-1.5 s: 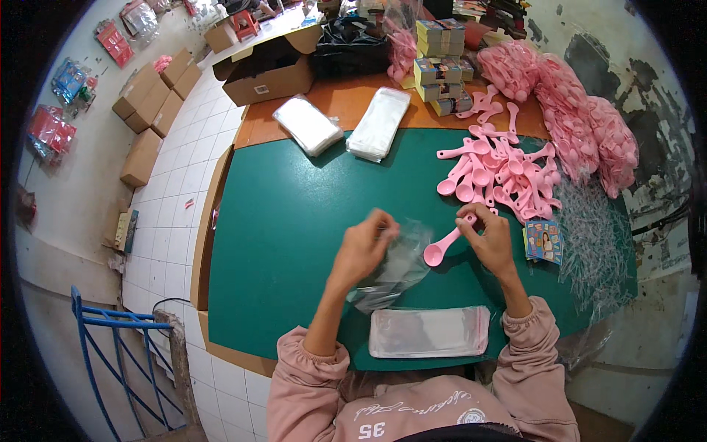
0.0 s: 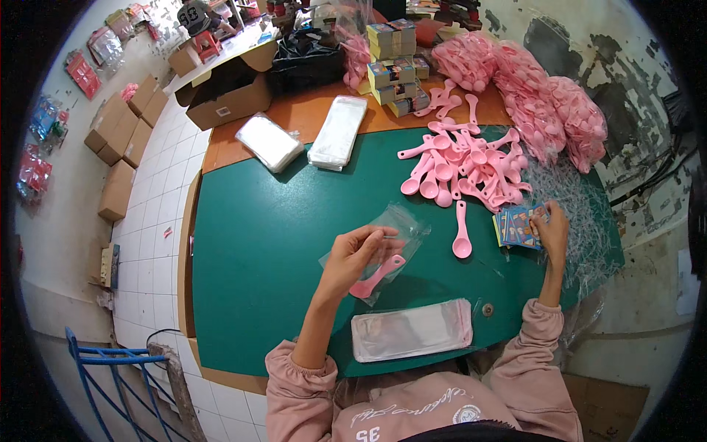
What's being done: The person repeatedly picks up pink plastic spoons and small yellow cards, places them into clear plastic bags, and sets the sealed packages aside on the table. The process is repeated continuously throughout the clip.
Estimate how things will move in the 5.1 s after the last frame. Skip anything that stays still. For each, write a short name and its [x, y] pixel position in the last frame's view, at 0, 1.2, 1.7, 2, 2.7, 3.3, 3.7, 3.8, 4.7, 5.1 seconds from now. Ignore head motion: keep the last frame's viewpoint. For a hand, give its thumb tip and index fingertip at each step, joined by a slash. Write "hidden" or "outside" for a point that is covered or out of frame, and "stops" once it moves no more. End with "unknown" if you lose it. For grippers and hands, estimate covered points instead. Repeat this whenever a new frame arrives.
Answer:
pink plastic spoon: [376, 277] [382, 286] [386, 256] hidden hidden [392, 244] [391, 240] [389, 238] [391, 250] [390, 253]
clear plastic bag: [389, 250] [402, 267] [392, 248] [390, 215] [377, 221] [385, 223] [381, 224] [373, 225] [371, 232] [370, 233]
yellow-backed picture card: [521, 224] [415, 256] [389, 239] [380, 204] [376, 209] [384, 210] [379, 210] [368, 216] [367, 226] [367, 228]
left hand: [378, 229]/[394, 232] [399, 249]/[404, 240] [361, 263]/[364, 236] [359, 236]/[346, 215] [363, 253]/[357, 232] [370, 251]/[379, 237] [366, 254]/[380, 251] [367, 258]/[380, 256] [373, 263]/[369, 264] [366, 257]/[357, 258]
right hand: [534, 215]/[543, 210] [428, 243]/[425, 233] [417, 241]/[422, 233] [399, 230]/[403, 215] [378, 270]/[378, 260] [512, 181]/[511, 174] [402, 258]/[400, 239] [404, 254]/[403, 241] [395, 248]/[397, 249] [394, 245]/[400, 245]

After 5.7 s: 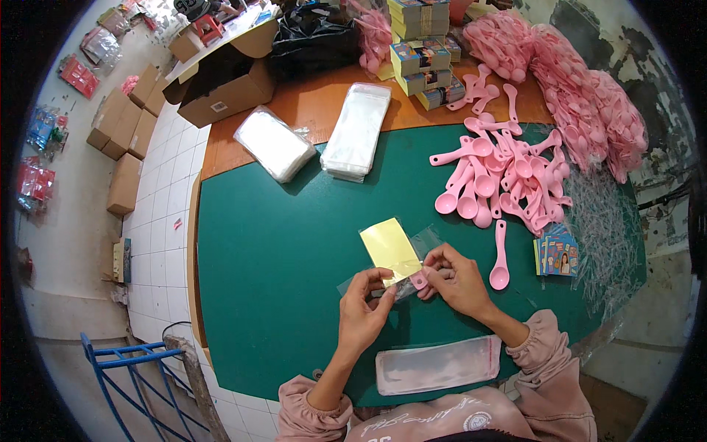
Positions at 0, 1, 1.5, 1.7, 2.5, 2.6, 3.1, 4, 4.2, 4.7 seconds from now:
pink plastic spoon: [419, 281] [208, 282] hidden hidden hidden hidden hidden hidden hidden hidden
clear plastic bag: [393, 255] [194, 274] hidden hidden hidden hidden hidden hidden hidden hidden
yellow-backed picture card: [390, 250] [189, 271] hidden hidden hidden hidden hidden hidden hidden hidden
left hand: [395, 287]/[390, 279] [195, 290]/[195, 279] [240, 339]/[237, 329] [244, 345]/[242, 337] [245, 348]/[242, 341] [248, 348]/[246, 342] [243, 348]/[242, 343] [224, 341]/[224, 336] [233, 354]/[234, 350] [242, 363]/[238, 352]
right hand: [425, 270]/[427, 265] [475, 265]/[466, 275] [483, 293]/[477, 294] [480, 297]/[475, 297] [478, 275]/[472, 278] [475, 279]/[469, 282] [474, 274]/[468, 277] [477, 275]/[471, 278] [476, 274]/[472, 277] [473, 285]/[467, 286]

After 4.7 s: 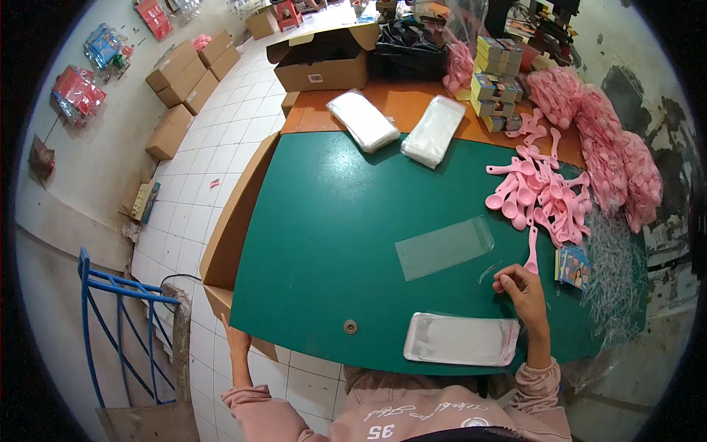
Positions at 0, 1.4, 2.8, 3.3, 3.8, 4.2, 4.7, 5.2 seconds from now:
pink plastic spoon: [532, 252] [505, 219] [438, 261] [441, 261] [440, 270] [444, 282] [448, 285] [459, 265]
clear plastic bag: [444, 249] [443, 264] [449, 249] [455, 246] [452, 261] [458, 271] [460, 277] [464, 258]
yellow-backed picture card: hidden hidden hidden [582, 266] [501, 244] [470, 263] [472, 273] [464, 253]
left hand: [246, 323]/[246, 310] [456, 239]/[453, 229] [452, 224]/[459, 234] [454, 223]/[460, 232] [462, 233]/[463, 242] [471, 254]/[475, 231] [462, 265]/[467, 226] [433, 256]/[439, 230]
right hand: [503, 276]/[497, 278] [522, 208]/[523, 199] [529, 250]/[524, 228] [600, 254]/[607, 248] [524, 232]/[529, 225] [490, 261]/[489, 255] [476, 270]/[470, 262] [487, 257]/[489, 257]

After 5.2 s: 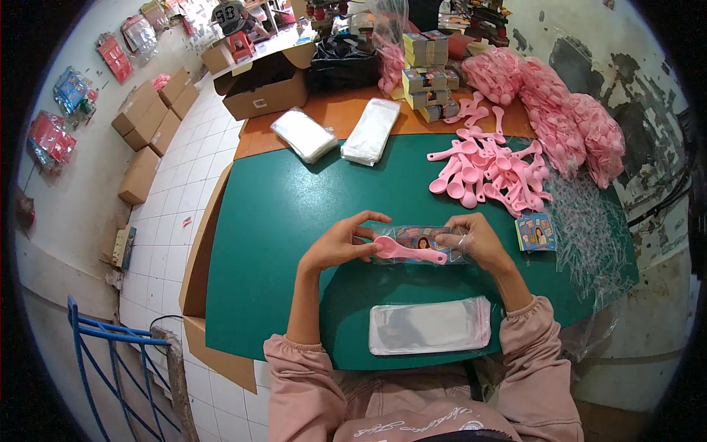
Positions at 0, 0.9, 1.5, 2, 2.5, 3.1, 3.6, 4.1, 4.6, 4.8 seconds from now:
pink plastic spoon: [407, 252] [419, 216] [417, 241] [414, 238] [412, 235] [419, 243] [420, 251] [422, 251] hidden hidden
clear plastic bag: [414, 245] [423, 217] [408, 231] [407, 224] [400, 223] [410, 219] [412, 217] [412, 218] [296, 198] [267, 194]
yellow-backed picture card: [413, 241] [422, 210] [411, 211] [407, 212] [400, 209] [410, 210] [412, 212] [412, 213] [297, 195] [269, 192]
left hand: [381, 248]/[385, 223] [389, 229]/[385, 215] [392, 258]/[402, 236] [389, 249]/[384, 231] [392, 252]/[388, 220] [391, 250]/[406, 245] [401, 257]/[396, 253] [397, 248]/[392, 245] [328, 238]/[323, 229] [447, 309]/[444, 293]
right hand: [437, 240]/[441, 241] [432, 235]/[435, 224] [417, 241]/[420, 213] [405, 272]/[407, 262] [463, 253]/[463, 245] [432, 255]/[430, 244] [431, 254]/[432, 251] [431, 243]/[435, 240] [457, 182]/[449, 174] [457, 186]/[453, 176]

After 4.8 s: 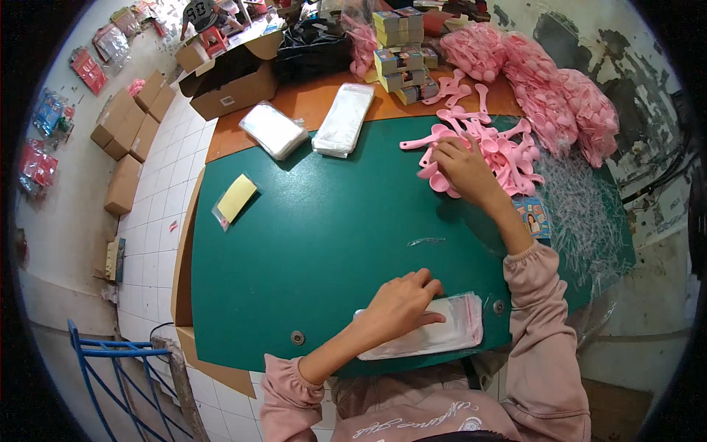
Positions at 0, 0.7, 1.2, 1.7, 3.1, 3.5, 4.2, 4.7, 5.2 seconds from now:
pink plastic spoon: hidden [597, 189] [518, 253] [483, 225] [417, 256] [397, 257] [391, 262] [365, 261] [381, 261]
clear plastic bag: hidden [423, 306] [426, 294] [426, 286] [404, 264] [399, 254] [383, 238] [381, 231] [399, 240]
yellow-backed picture card: hidden hidden hidden hidden hidden hidden hidden [532, 214] [442, 209]
left hand: [433, 307]/[429, 290] [422, 292]/[421, 285] [417, 285]/[413, 278] [414, 296]/[411, 291] [402, 244]/[412, 242] [392, 242]/[408, 250] [364, 229]/[392, 232] [364, 217]/[383, 226] [391, 216]/[400, 226]
right hand: [438, 173]/[432, 163] [587, 209]/[588, 198] [529, 256]/[530, 242] [503, 233]/[491, 228] [434, 226]/[446, 211] [432, 235]/[435, 224] [481, 227]/[475, 201] [548, 191]/[554, 185] [458, 201]/[462, 189]

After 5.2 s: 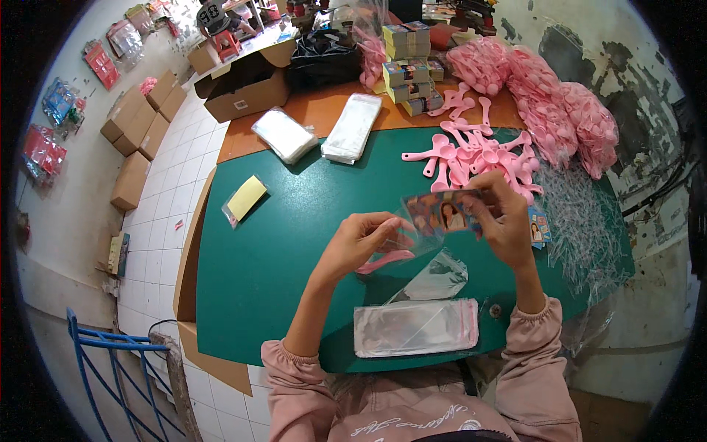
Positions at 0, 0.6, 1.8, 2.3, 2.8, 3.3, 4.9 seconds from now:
pink plastic spoon: [384, 261] [378, 262] [409, 232] [403, 232] [398, 232] hidden hidden
clear plastic bag: [402, 242] [395, 240] [392, 224] [389, 222] [387, 216] [386, 216] [270, 199]
yellow-backed picture card: [444, 212] [431, 225] [387, 206] [385, 207] [385, 205] [384, 202] [270, 196]
left hand: [396, 219]/[404, 229] [391, 220]/[396, 229] [381, 246]/[374, 228] [383, 258]/[370, 230] [375, 239]/[378, 223] [371, 236]/[383, 231] [321, 230]/[310, 219]
right hand: [459, 205]/[464, 194] [452, 212]/[456, 201] [412, 248]/[412, 227] [399, 275]/[398, 263] [444, 213]/[447, 210] [403, 243]/[404, 232] [462, 177]/[464, 166]

